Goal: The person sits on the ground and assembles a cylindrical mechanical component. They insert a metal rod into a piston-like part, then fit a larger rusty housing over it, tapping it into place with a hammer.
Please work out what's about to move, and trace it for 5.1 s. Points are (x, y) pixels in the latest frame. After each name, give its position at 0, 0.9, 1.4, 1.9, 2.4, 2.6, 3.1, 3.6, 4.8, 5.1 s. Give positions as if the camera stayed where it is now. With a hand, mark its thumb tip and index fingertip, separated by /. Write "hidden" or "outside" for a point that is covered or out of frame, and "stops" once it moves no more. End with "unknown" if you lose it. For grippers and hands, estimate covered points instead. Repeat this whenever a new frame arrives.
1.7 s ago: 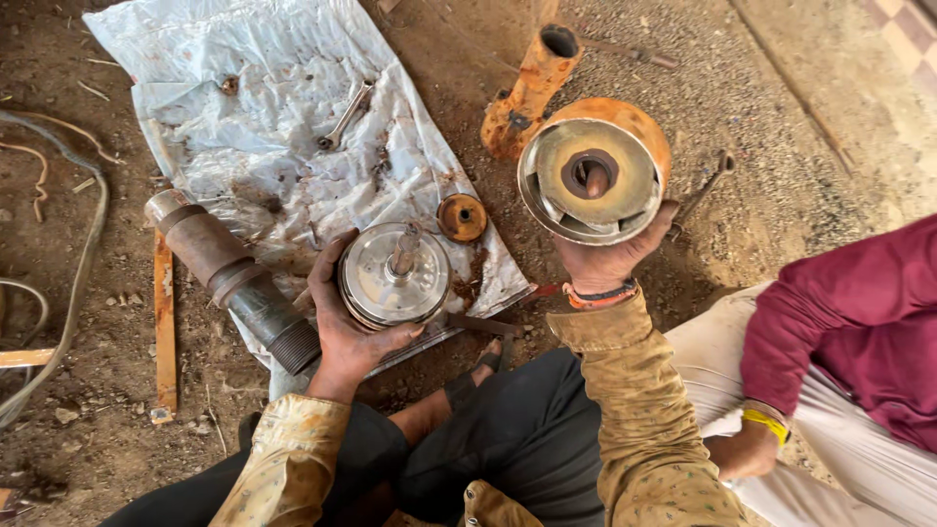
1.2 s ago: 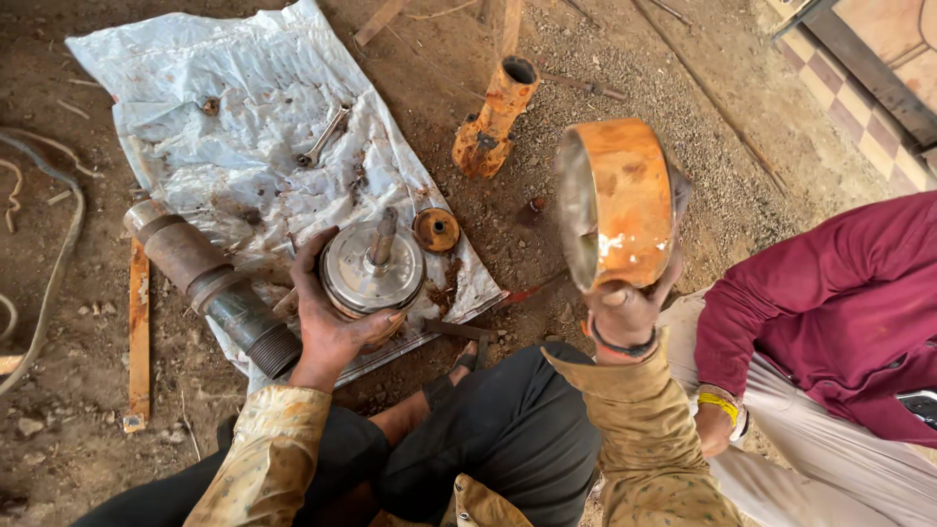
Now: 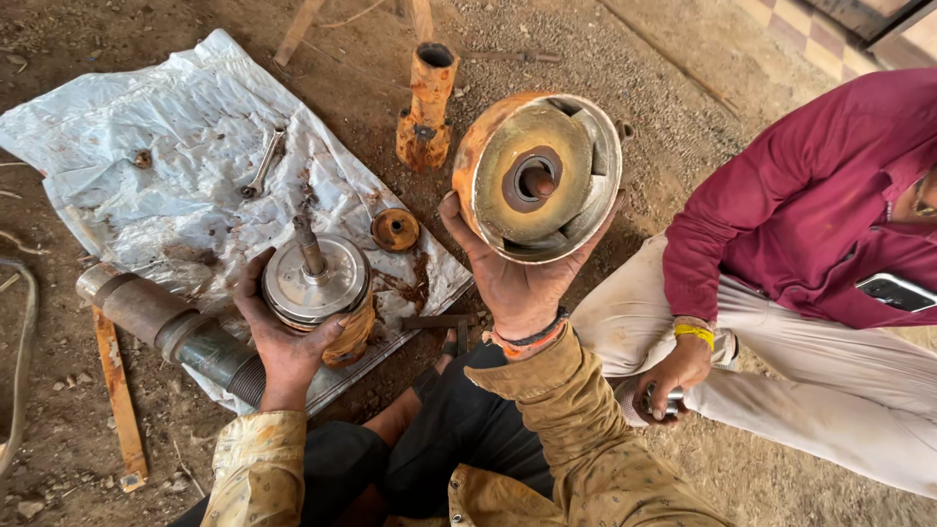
rusty orange bowl-shaped housing: (537, 176) (545, 189) (524, 179) (334, 179) (313, 209) (313, 212) (316, 225) (322, 223) (309, 228) (317, 239)
orange cylindrical pump body with steel shaft: (325, 296) (323, 293) (330, 290) (321, 291) (314, 308) (305, 315) (279, 344) (280, 343) (278, 346) (288, 341)
left hand: (339, 322)/(256, 259) (343, 323)/(259, 259) (360, 315)/(269, 253) (358, 323)/(262, 250) (288, 299)/(264, 237) (259, 283)/(278, 231) (297, 286)/(315, 251) (323, 280)/(324, 250) (300, 271)/(314, 233) (305, 270)/(295, 238)
right hand: (602, 215)/(542, 159) (608, 227)/(537, 164) (577, 255)/(543, 145) (344, 255)/(358, 197) (327, 279)/(322, 219) (331, 283)/(321, 223) (337, 291)/(321, 233) (336, 283)/(318, 232) (327, 282)/(291, 183) (332, 293)/(303, 192)

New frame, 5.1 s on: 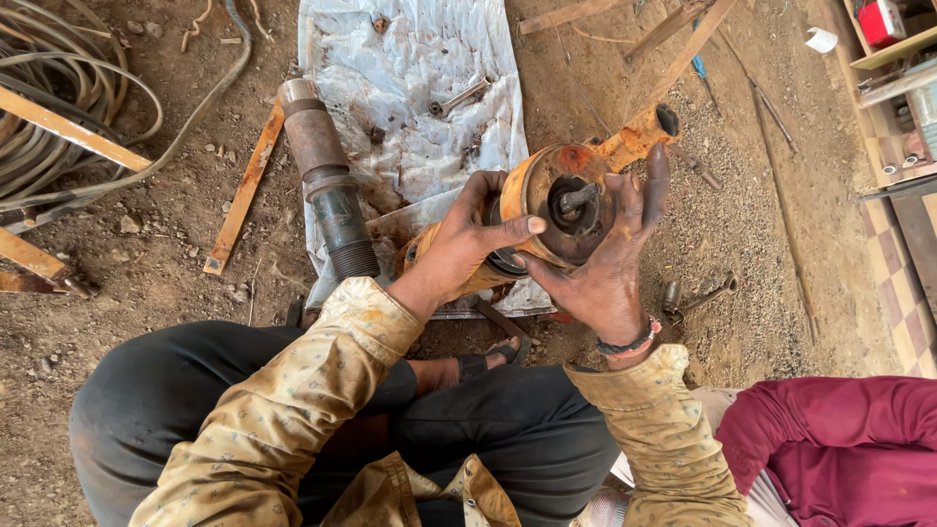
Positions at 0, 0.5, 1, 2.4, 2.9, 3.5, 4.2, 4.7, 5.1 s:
rusty orange bowl-shaped housing: (562, 205) (549, 213) (532, 217) (512, 211) (505, 215) (537, 217) (530, 218) (535, 216) (536, 212)
orange cylindrical pump body with steel shaft: (461, 261) (468, 258) (463, 256) (472, 271) (459, 270) (491, 265) (487, 264) (501, 266) (501, 262)
left hand: (536, 221)/(522, 187) (506, 190)/(503, 171) (462, 158)/(479, 162) (438, 180)/(461, 177) (427, 174)/(449, 177) (485, 192)/(494, 173) (502, 211)/(501, 180) (504, 231)/(493, 170) (512, 227)/(498, 173)
right hand: (522, 250)/(627, 173) (503, 257)/(614, 184) (496, 259)/(604, 189) (466, 267)/(557, 191) (462, 264)/(555, 202) (600, 234)/(588, 199) (591, 233)/(569, 204) (639, 279)/(604, 263) (608, 262)/(572, 243)

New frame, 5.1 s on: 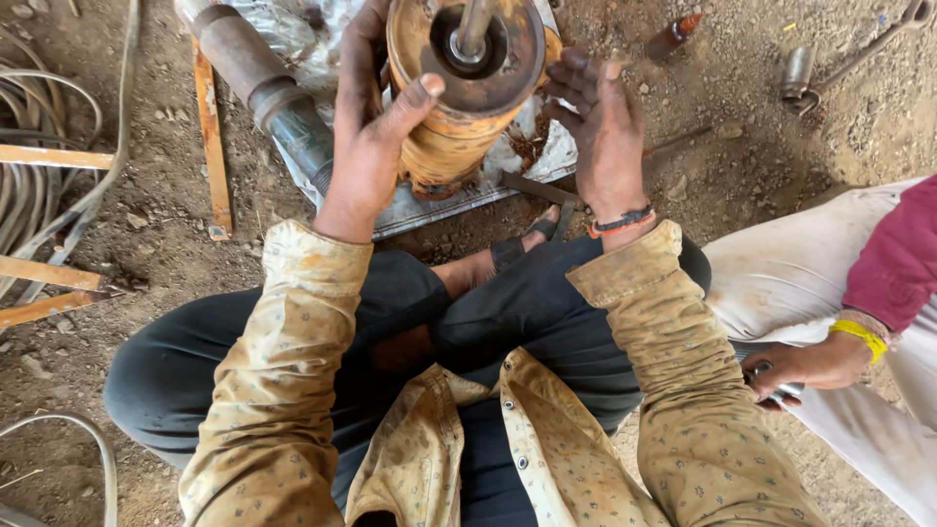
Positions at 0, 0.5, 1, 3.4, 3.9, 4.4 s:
rusty orange bowl-shaped housing: (466, 51) (420, 74) (437, 79) hidden (438, 63) (446, 48)
orange cylindrical pump body with steel shaft: (444, 143) (460, 152) (447, 170) hidden (478, 139) (478, 141)
left hand: (433, 90)/(393, 13) (428, 163)/(342, 21) (459, 177)/(371, 39) unknown
right hand: (620, 78)/(572, 65) (518, 117)/(503, 110) (571, 123)/(554, 100) (641, 272)/(656, 268) (657, 377)/(638, 374) (683, 413)/(659, 396)

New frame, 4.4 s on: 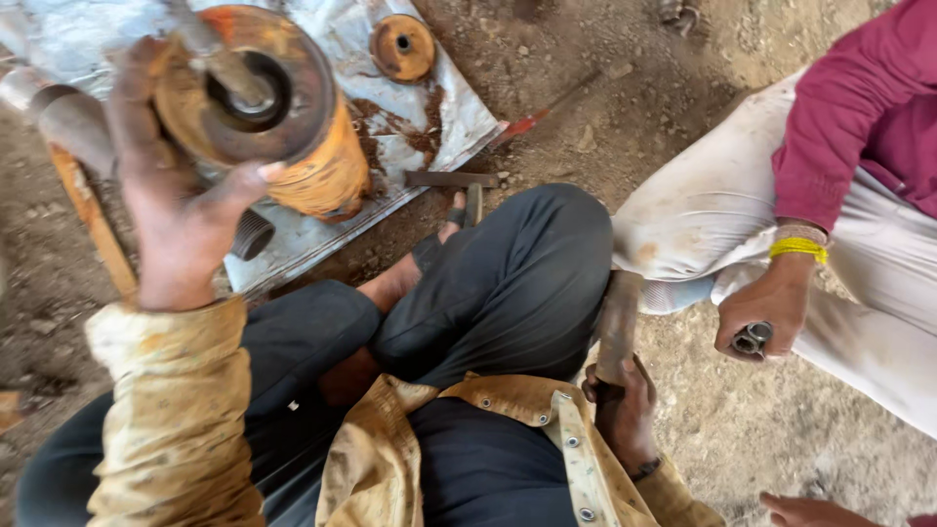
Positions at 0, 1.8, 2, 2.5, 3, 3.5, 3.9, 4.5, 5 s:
rusty orange bowl-shaped housing: (244, 88) hidden (235, 112) (299, 105) (294, 69) (301, 67) (301, 69) (295, 62) (283, 57)
orange cylindrical pump body with steel shaft: (319, 168) hidden (325, 165) (293, 200) (292, 192) (279, 190) (289, 190) (295, 183) (250, 194)
short rusty metal cylinder: (618, 325) hidden hidden (281, 110) (283, 111) (287, 112) (277, 119) (288, 103) (206, 120)
metal hammer with cylindrical head: hidden (602, 322) (612, 334) (642, 370) (474, 169) (404, 21) (425, 50) (406, 9) (469, 137)
right hand: (631, 360)/(609, 348) (582, 341)/(590, 348) (590, 332)/(594, 337) (650, 363)/(626, 379) (478, 237)/(475, 253) (462, 117)/(478, 131) (479, 126)/(493, 154) (450, 120)/(468, 160) (424, 162)/(426, 131)

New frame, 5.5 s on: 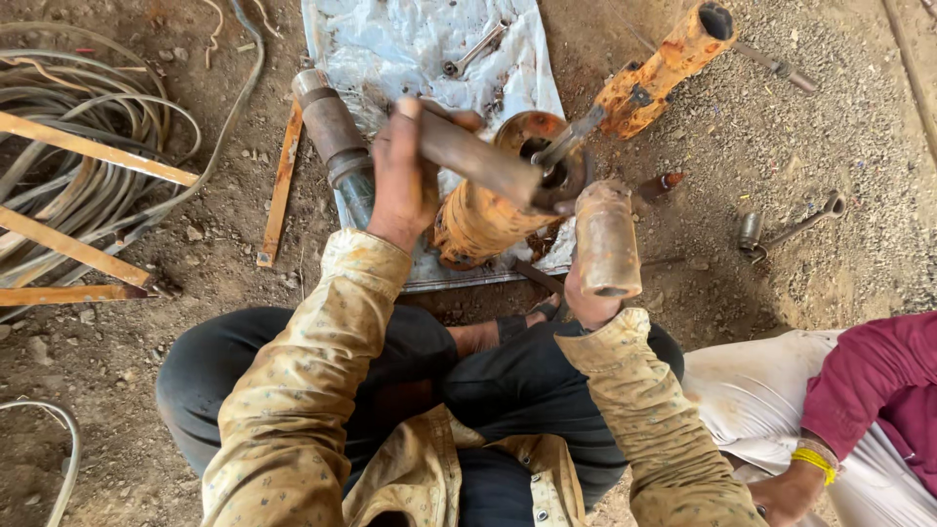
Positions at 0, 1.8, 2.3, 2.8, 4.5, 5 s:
rusty orange bowl-shaped housing: (539, 161) (532, 180) (537, 163) (527, 161) hidden hidden
short rusty metal cylinder: (471, 155) (521, 129) (430, 114) (523, 190) hidden hidden
metal hammer with cylindrical head: (605, 246) (626, 92) (691, 167) (741, 189) (681, 278) (570, 300)
left hand: (403, 105)/(437, 105) (499, 127)/(488, 110) (389, 109)/(445, 90) (503, 174)/(493, 159) unknown
right hand: (595, 240)/(605, 206) (633, 140)/(640, 180) (679, 222)/(635, 235) (721, 250)/(674, 247) (678, 329)/(645, 343) (585, 311)/(568, 335)

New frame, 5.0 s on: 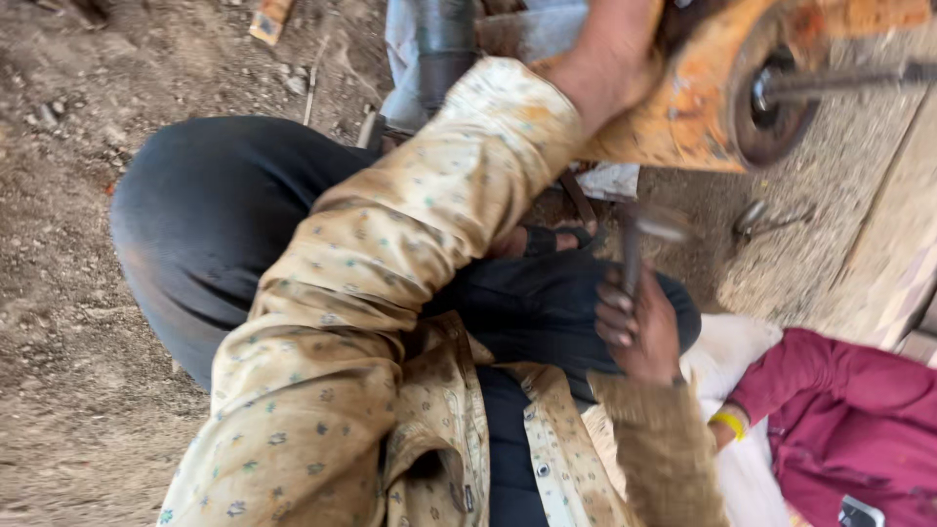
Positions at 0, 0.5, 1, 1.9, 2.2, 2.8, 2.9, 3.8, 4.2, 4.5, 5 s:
rusty orange bowl-shaped housing: hidden (721, 82) (715, 80) (668, 83) (670, 83) (709, 74) (715, 77) (712, 75) (739, 95) (830, 54) (825, 70)
orange cylindrical pump body with steel shaft: hidden (626, 119) (628, 118) (591, 113) (599, 115) (642, 130) (648, 135) (679, 127) (644, 86) (713, 44) (754, 52)
short rusty metal cylinder: hidden hidden outside outside (731, 26) (620, 151) (616, 151) (664, 135) hidden hidden hidden
metal hammer with cylindrical head: (638, 246) (524, 205) (521, 213) stops
right hand: (645, 263)/(617, 280) (531, 187)/(506, 206) (556, 207)/(549, 208) (733, 41)/(692, 22) (747, 86)/(713, 69) (634, 119)/(608, 133) (640, 117)/(633, 127) (794, 182)/(790, 166) (765, 141)/(756, 132) (798, 127)/(799, 108) (734, 168)/(802, 116)

